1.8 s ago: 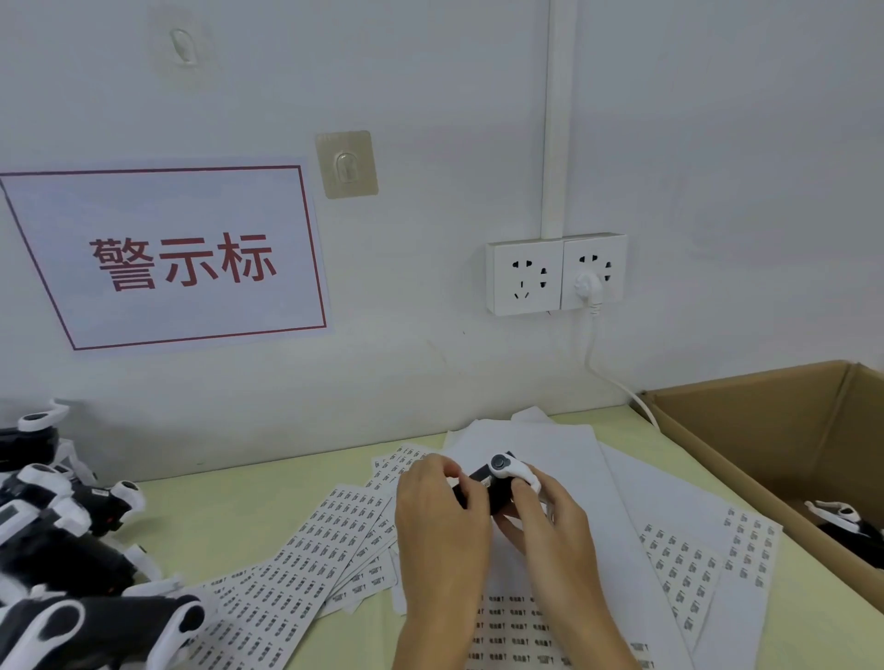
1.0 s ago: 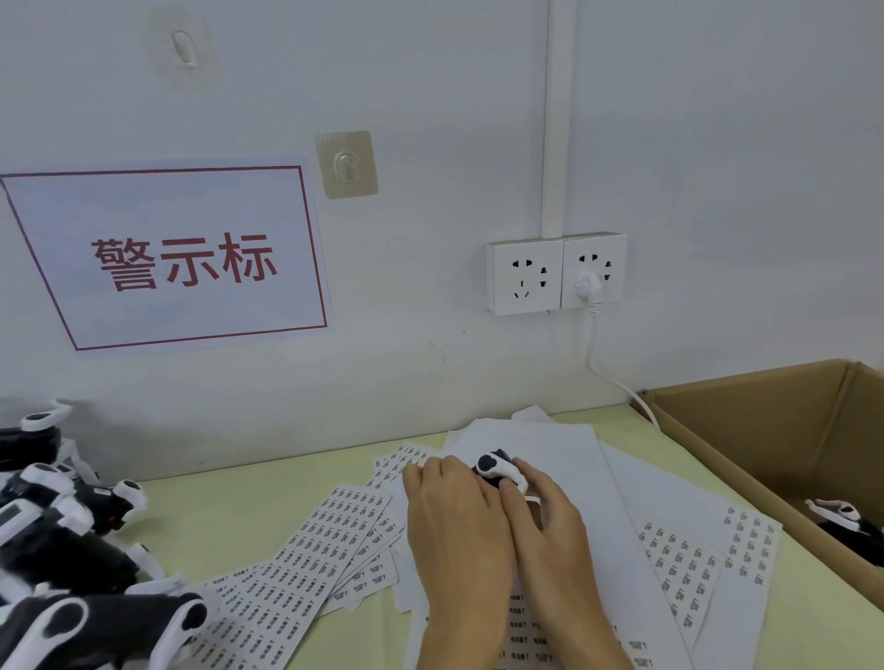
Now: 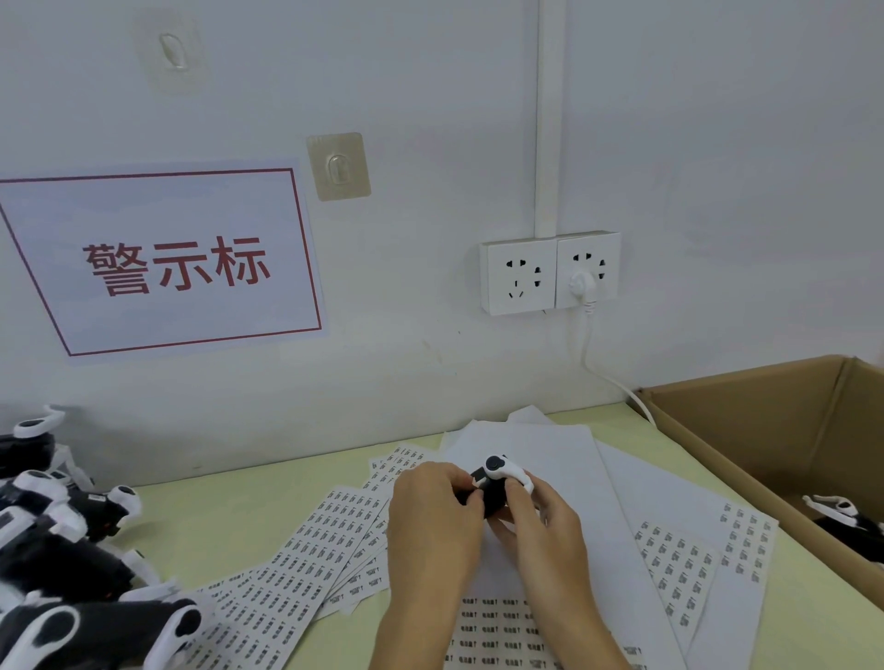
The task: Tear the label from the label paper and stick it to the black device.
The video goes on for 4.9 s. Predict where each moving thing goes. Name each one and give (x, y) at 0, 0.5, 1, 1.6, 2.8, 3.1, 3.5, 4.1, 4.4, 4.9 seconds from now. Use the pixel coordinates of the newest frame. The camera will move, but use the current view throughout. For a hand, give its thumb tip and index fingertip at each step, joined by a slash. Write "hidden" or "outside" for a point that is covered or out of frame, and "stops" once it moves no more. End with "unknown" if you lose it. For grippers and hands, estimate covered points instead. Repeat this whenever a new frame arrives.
black toy robot dog with white legs: (488, 495) (493, 495) (472, 511) (467, 515) (392, 515) (401, 514) stops
small narrow label sticker: (479, 477) (481, 476) (466, 488) (482, 488) (397, 482) (414, 485) (408, 488) (412, 489) stops
left hand: (470, 486)/(486, 504) (474, 470)/(477, 501) (454, 487)/(463, 499) (361, 491)/(371, 503) (387, 494)/(404, 496) (399, 494)/(406, 482) stops
right hand: (506, 477)/(485, 466) (508, 484)/(483, 470) (501, 487)/(478, 466) (510, 485)/(485, 471) (456, 491)/(456, 482) (410, 508)/(387, 505) (407, 501)/(382, 502) (405, 503)/(380, 501) (408, 503)/(382, 504) (410, 503)/(381, 508)

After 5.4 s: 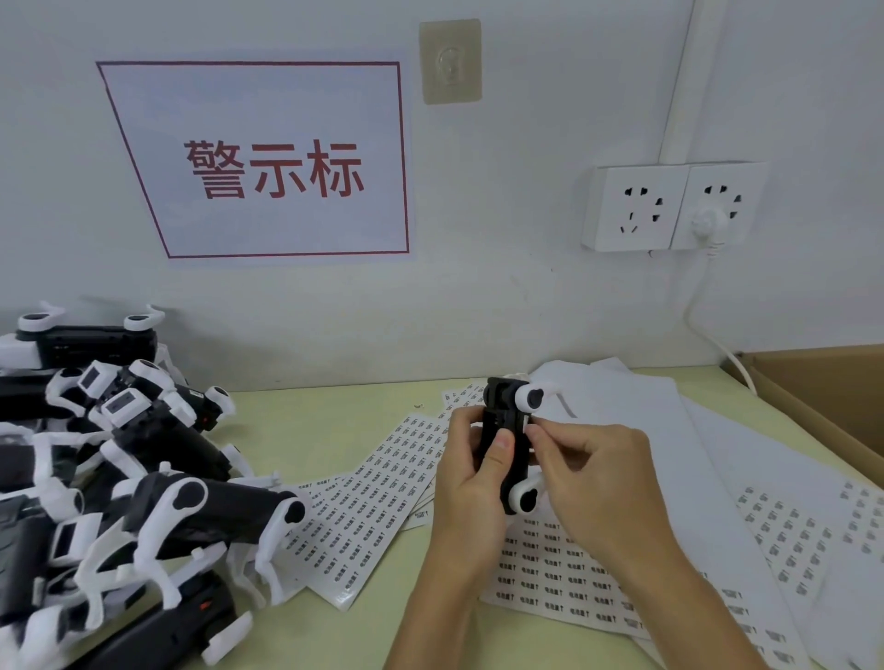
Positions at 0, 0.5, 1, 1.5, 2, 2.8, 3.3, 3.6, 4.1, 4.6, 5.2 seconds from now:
black toy robot dog with white legs: (506, 445) (506, 445) (509, 444) (510, 442) (514, 445) (513, 446) (513, 447) (513, 447) (514, 451) (514, 451) (518, 457)
small narrow label sticker: (526, 423) (529, 424) (532, 423) (532, 424) (534, 425) (536, 425) (536, 427) (536, 428) (535, 430) stops
left hand: (509, 430)/(515, 413) (510, 430)/(516, 417) (517, 430)/(525, 414) (515, 429)/(523, 410) (522, 434)/(531, 411) (519, 433)/(531, 413) (519, 434)/(539, 432) (515, 430)/(535, 425) (516, 435)/(535, 436) (508, 434)/(537, 437) (509, 437)/(540, 445)
right hand: (530, 425)/(515, 432) (530, 428)/(546, 485) (534, 430)/(555, 485) (529, 430)/(529, 474) (540, 427)/(555, 488) (535, 426)/(528, 462) (535, 429)/(535, 479) (537, 433)/(530, 462) (535, 430)/(555, 487) (535, 438)/(528, 460) (548, 435)/(544, 471)

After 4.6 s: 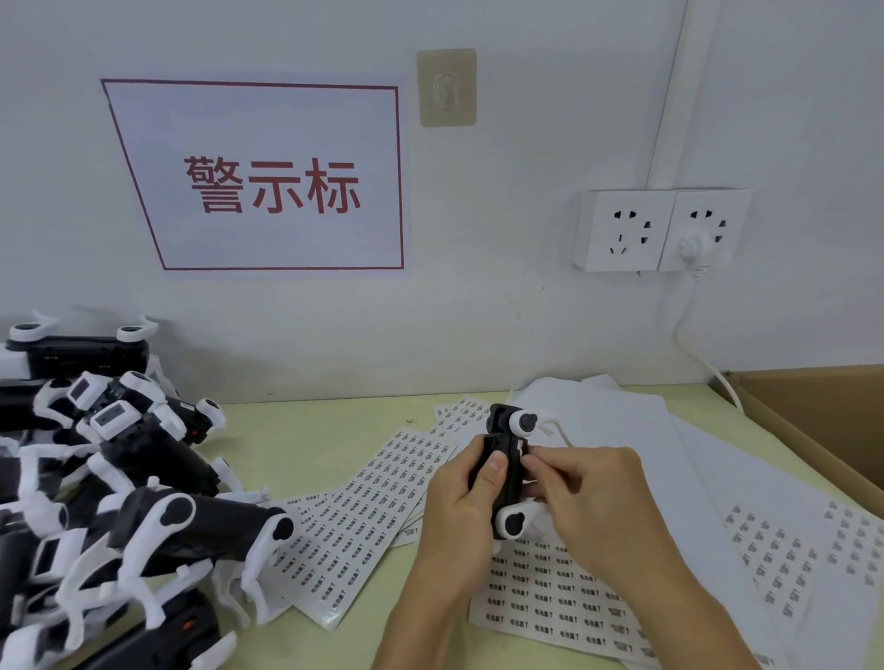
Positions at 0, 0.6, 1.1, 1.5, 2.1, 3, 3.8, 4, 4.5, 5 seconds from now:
black toy robot dog with white legs: (504, 468) (508, 474) (509, 474) (515, 469) (520, 466) (520, 462) (429, 400) (393, 389) (345, 383) (352, 381)
left hand: (498, 451)/(527, 455) (499, 454)/(530, 463) (496, 452)/(527, 464) (515, 451)/(538, 468) (520, 449)/(531, 475) (523, 451)/(533, 477) (428, 390)/(441, 405) (389, 381)/(400, 397) (349, 375)/(353, 391) (352, 374)/(358, 379)
right hand: (525, 455)/(518, 477) (538, 453)/(534, 488) (528, 457)/(524, 492) (530, 446)/(521, 479) (542, 437)/(540, 487) (543, 439)/(537, 483) (454, 388)/(433, 420) (418, 380)/(404, 413) (377, 375)/(360, 391) (368, 372)/(350, 383)

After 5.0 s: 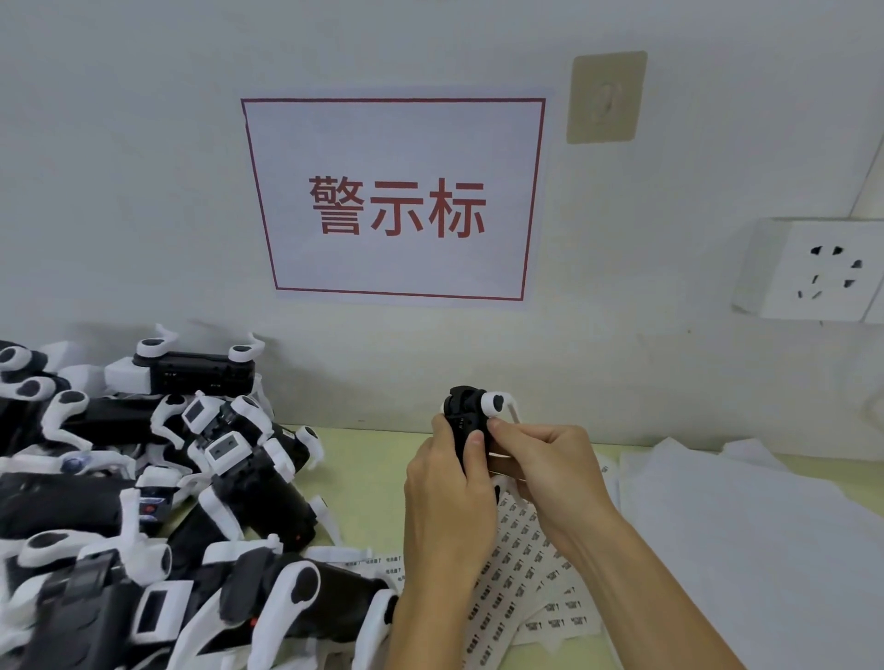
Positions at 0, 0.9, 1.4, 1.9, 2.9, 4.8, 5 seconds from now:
black toy robot dog with white legs: (468, 430) (473, 429) (473, 426) (470, 427) (480, 441) (489, 453) (503, 464)
left hand: (470, 423)/(471, 426) (478, 429)/(477, 421) (478, 426)/(484, 427) (472, 426)/(488, 434) (483, 431)/(499, 446) (483, 433)/(516, 446) (474, 436)/(509, 449)
right hand: (486, 421)/(468, 434) (487, 428)/(475, 438) (490, 424)/(474, 422) (488, 421)/(471, 421) (510, 423)/(486, 452) (506, 427)/(493, 430) (519, 435)/(509, 447)

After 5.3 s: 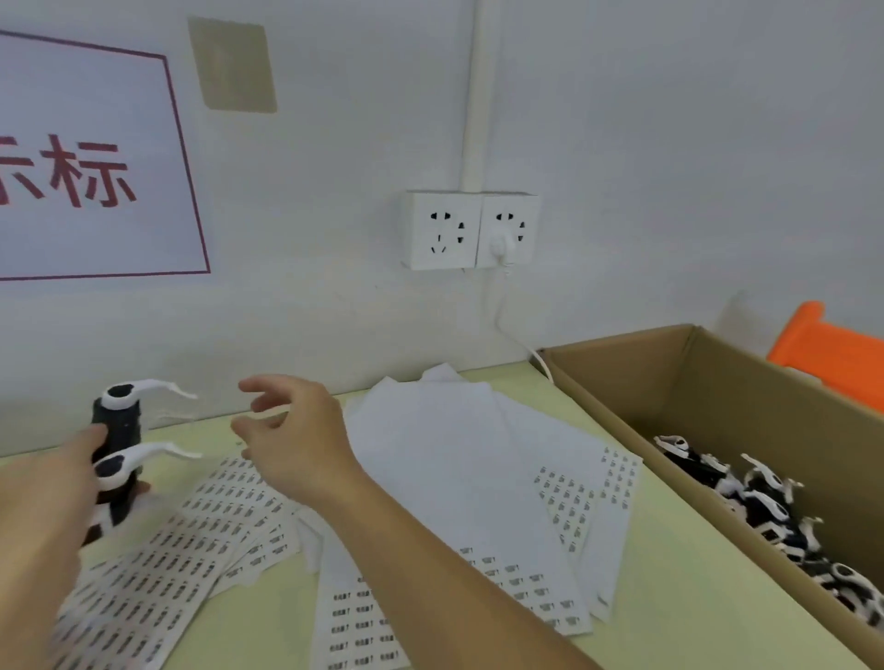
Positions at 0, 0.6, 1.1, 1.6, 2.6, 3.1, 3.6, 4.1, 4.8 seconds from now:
black toy robot dog with white legs: (116, 460) (235, 508) (220, 544) stops
white label sheet: (445, 504) (445, 504) (445, 504) (421, 501) (422, 496) (423, 496) (427, 496) (437, 505) (437, 505)
left hand: (97, 429)/(116, 441) (253, 526)/(250, 500) (404, 462)/(411, 415) (563, 565)/(503, 471) (508, 520)/(529, 546) (511, 518)/(518, 539) (502, 519)/(517, 533) (406, 470)/(422, 479) (404, 519)/(403, 525)
right hand: (248, 419)/(241, 385) (527, 458)/(523, 438) (533, 558)/(548, 524) (528, 534)/(527, 552) (518, 518)/(509, 523) (517, 517)/(509, 524) (517, 518)/(513, 524) (559, 507)/(579, 489) (399, 500)/(384, 532)

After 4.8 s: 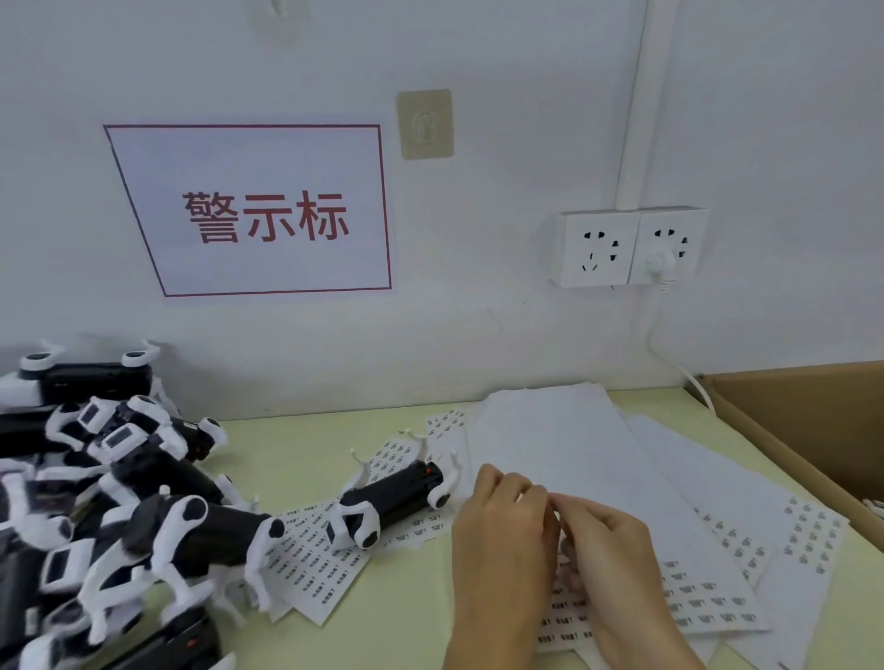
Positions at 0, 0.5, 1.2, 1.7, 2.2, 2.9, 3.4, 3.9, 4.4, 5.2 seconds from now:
black toy robot dog with white legs: (391, 499) (391, 499) (435, 502) (503, 488) (516, 499) (522, 495) (523, 493) (523, 491) (522, 488) (533, 494)
small printed label sticker: hidden (572, 478) (576, 478) (541, 494) (537, 496) (539, 497) (537, 495) (537, 492) (538, 491) hidden
left hand: (549, 524)/(549, 528) (451, 444)/(424, 397) (433, 529)/(420, 504) (473, 503)/(490, 472) (516, 553)/(516, 492) (519, 500)/(520, 493) (531, 495)/(518, 492) (535, 489)/(517, 489) (533, 486)/(516, 489) (540, 492)/(518, 495)
right hand: (546, 504)/(532, 530) (580, 482)/(563, 488) (574, 482)/(573, 494) (534, 496)/(545, 503) (534, 499)/(539, 506) (536, 499)/(539, 509) (536, 495)/(539, 505) (539, 496)/(541, 503) (539, 493)/(538, 502) (548, 497)/(547, 515)

